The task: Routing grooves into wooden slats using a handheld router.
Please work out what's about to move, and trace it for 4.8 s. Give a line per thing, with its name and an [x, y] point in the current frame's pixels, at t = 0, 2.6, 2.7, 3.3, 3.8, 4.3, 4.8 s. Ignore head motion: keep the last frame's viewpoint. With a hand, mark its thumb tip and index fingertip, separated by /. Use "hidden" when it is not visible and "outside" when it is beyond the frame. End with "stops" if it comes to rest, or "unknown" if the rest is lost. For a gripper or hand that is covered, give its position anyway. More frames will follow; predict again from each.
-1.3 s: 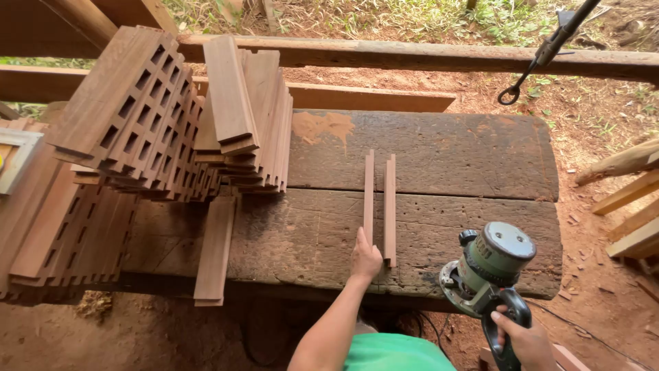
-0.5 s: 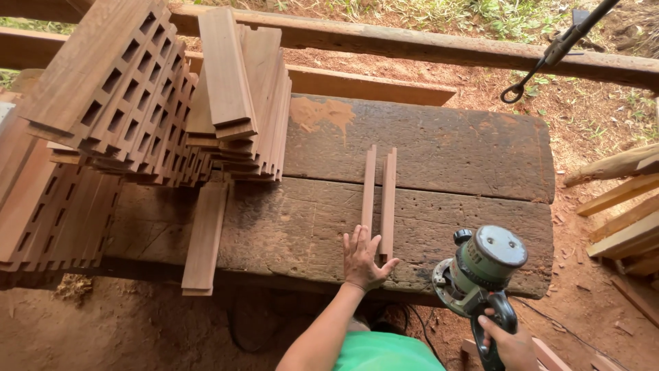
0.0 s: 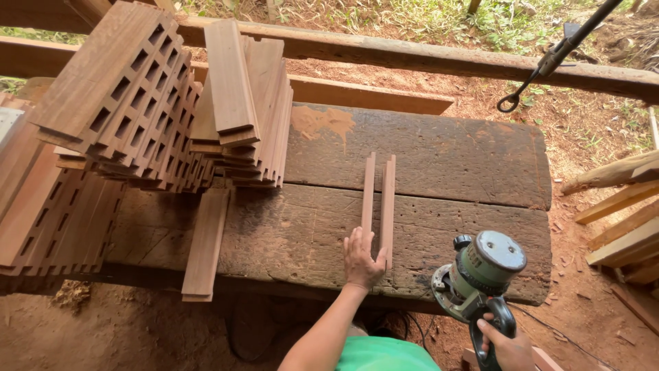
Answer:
green handheld router: [480, 274] hidden hidden hidden [488, 286] [454, 234] [438, 220]
wooden slat with tenons: [368, 206] [394, 199] [398, 195] [409, 193] [401, 189] [391, 187] [381, 184]
wooden slat with tenons: [388, 210] [398, 204] [403, 199] [414, 201] [408, 194] [403, 191] [406, 185]
left hand: [385, 249]/[372, 234] [396, 246]/[376, 221] [404, 241]/[384, 219] [424, 209]/[392, 192] [410, 193]/[392, 176] [402, 191]/[386, 173] [397, 191]/[380, 170]

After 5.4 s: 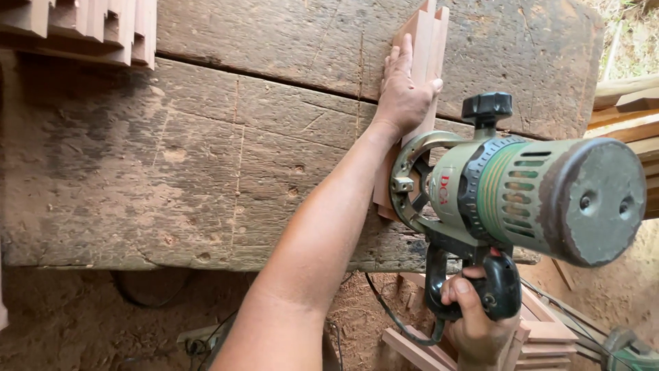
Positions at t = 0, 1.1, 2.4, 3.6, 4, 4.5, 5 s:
green handheld router: [510, 198] [489, 212] [476, 221] [478, 164] [473, 140] [479, 117] [476, 61]
wooden slat with tenons: [410, 108] [408, 118] [419, 140] [389, 95] [369, 109] [371, 113] [370, 121]
wooden slat with tenons: [427, 111] [427, 126] [431, 142] [407, 91] [396, 83] [400, 63] [391, 137]
left hand: [433, 83]/[404, 35] [436, 83]/[405, 40] [439, 82]/[415, 47] [377, 92]/[387, 82] [393, 219]/[367, 149] [387, 209]/[367, 153] [385, 208]/[369, 155]
right hand: [460, 286]/[473, 268] [444, 300]/[451, 283] [440, 307]/[446, 290] [441, 259]/[445, 243] [432, 241]/[438, 225] [438, 222]/[444, 208] [446, 165]/[452, 154]

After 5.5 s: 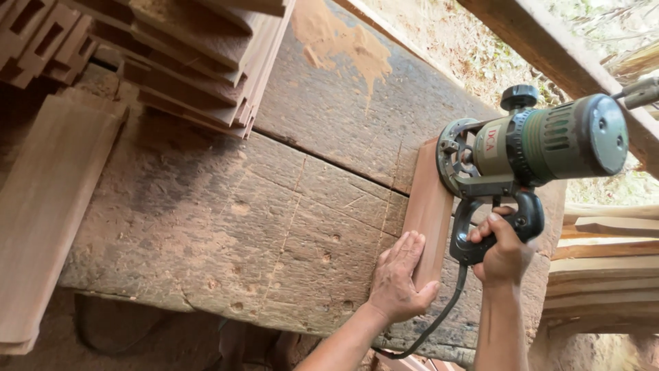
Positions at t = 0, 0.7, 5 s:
green handheld router: [525, 149] [532, 132] hidden
wooden slat with tenons: [424, 211] [431, 213] [462, 226]
wooden slat with tenons: [443, 216] [449, 216] [479, 231]
left hand: [432, 283]/[419, 235] [433, 282]/[421, 233] [449, 328]/[430, 250]
right hand: [494, 216]/[498, 211] [499, 199]/[503, 194] unknown

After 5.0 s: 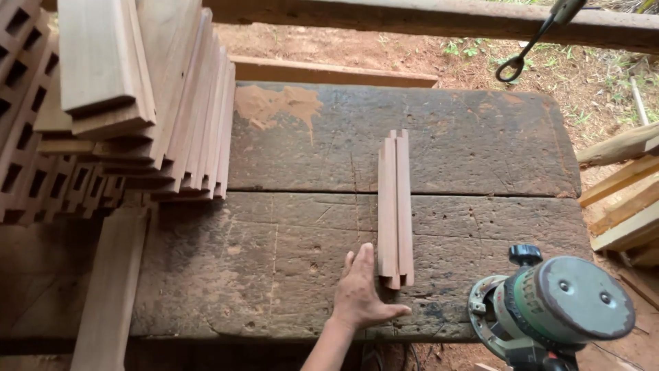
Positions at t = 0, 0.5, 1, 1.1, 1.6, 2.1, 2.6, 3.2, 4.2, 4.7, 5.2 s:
green handheld router: hidden [483, 259] [443, 219] [441, 218] [420, 221] [432, 263] [433, 272] [430, 275] [407, 220] [401, 190] [393, 162]
wooden slat with tenons: [388, 209] [378, 212] [369, 209] [365, 207] [361, 210] [363, 221] [365, 229] [365, 229] [357, 214] stops
wooden slat with tenons: [405, 207] [394, 208] [387, 192] [384, 190] [381, 188] [385, 215] [389, 222] [387, 223] [377, 189] [385, 252] [379, 229]
left hand: [413, 305]/[369, 240] [403, 282]/[369, 241] [392, 274]/[365, 242] [389, 273]/[363, 242] [378, 279]/[359, 245] [379, 279]/[359, 250] [380, 278]/[360, 249] [377, 276]/[359, 249] [371, 279]/[355, 247] [374, 279]/[354, 247] [372, 273]/[353, 244]

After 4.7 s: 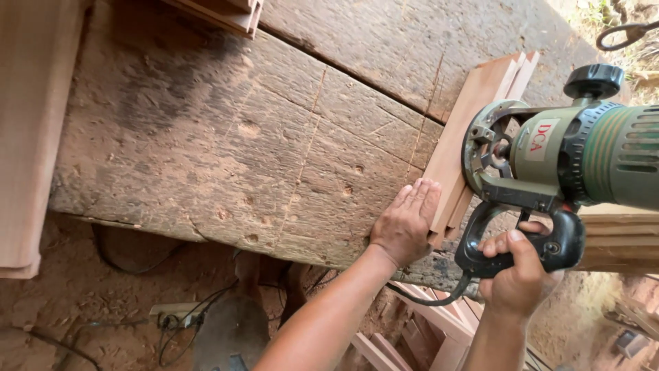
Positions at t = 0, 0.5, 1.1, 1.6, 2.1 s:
green handheld router: [571, 155] [589, 111] [620, 72] [633, 60] [641, 46]
wooden slat with tenons: [463, 201] [474, 175] [487, 157] [490, 154] [490, 153]
left hand: [439, 225]/[433, 183] [445, 221]/[436, 179] [444, 220]/[439, 177] [451, 218]/[440, 176] [448, 216]/[441, 177]
right hand: [518, 235]/[529, 225] [535, 192]/[546, 184] [558, 151]/[567, 144] [563, 140]/[575, 133] [568, 132]/[578, 128]

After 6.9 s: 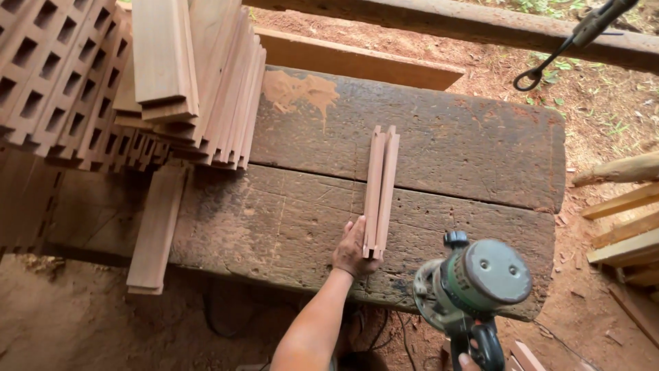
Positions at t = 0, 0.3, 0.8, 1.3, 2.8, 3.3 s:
green handheld router: [474, 286] [441, 223] [418, 164] [395, 151] [383, 233] [384, 238]
wooden slat with tenons: [373, 192] [373, 191] [361, 188] [354, 187] [352, 192] [353, 193]
wooden slat with tenons: [387, 193] [387, 191] [376, 207] [370, 210] [364, 190] [366, 192]
left hand: [378, 249]/[366, 218] [380, 249]/[363, 217] [368, 245]/[353, 212] [364, 248]/[347, 211] [360, 244]/[346, 214] [363, 241]/[347, 214]
right hand: [466, 357]/[477, 328] [436, 294]/[447, 280] [411, 222]/[415, 217] [389, 211]/[393, 206] [362, 296]/[366, 285] [364, 301]/[368, 290]

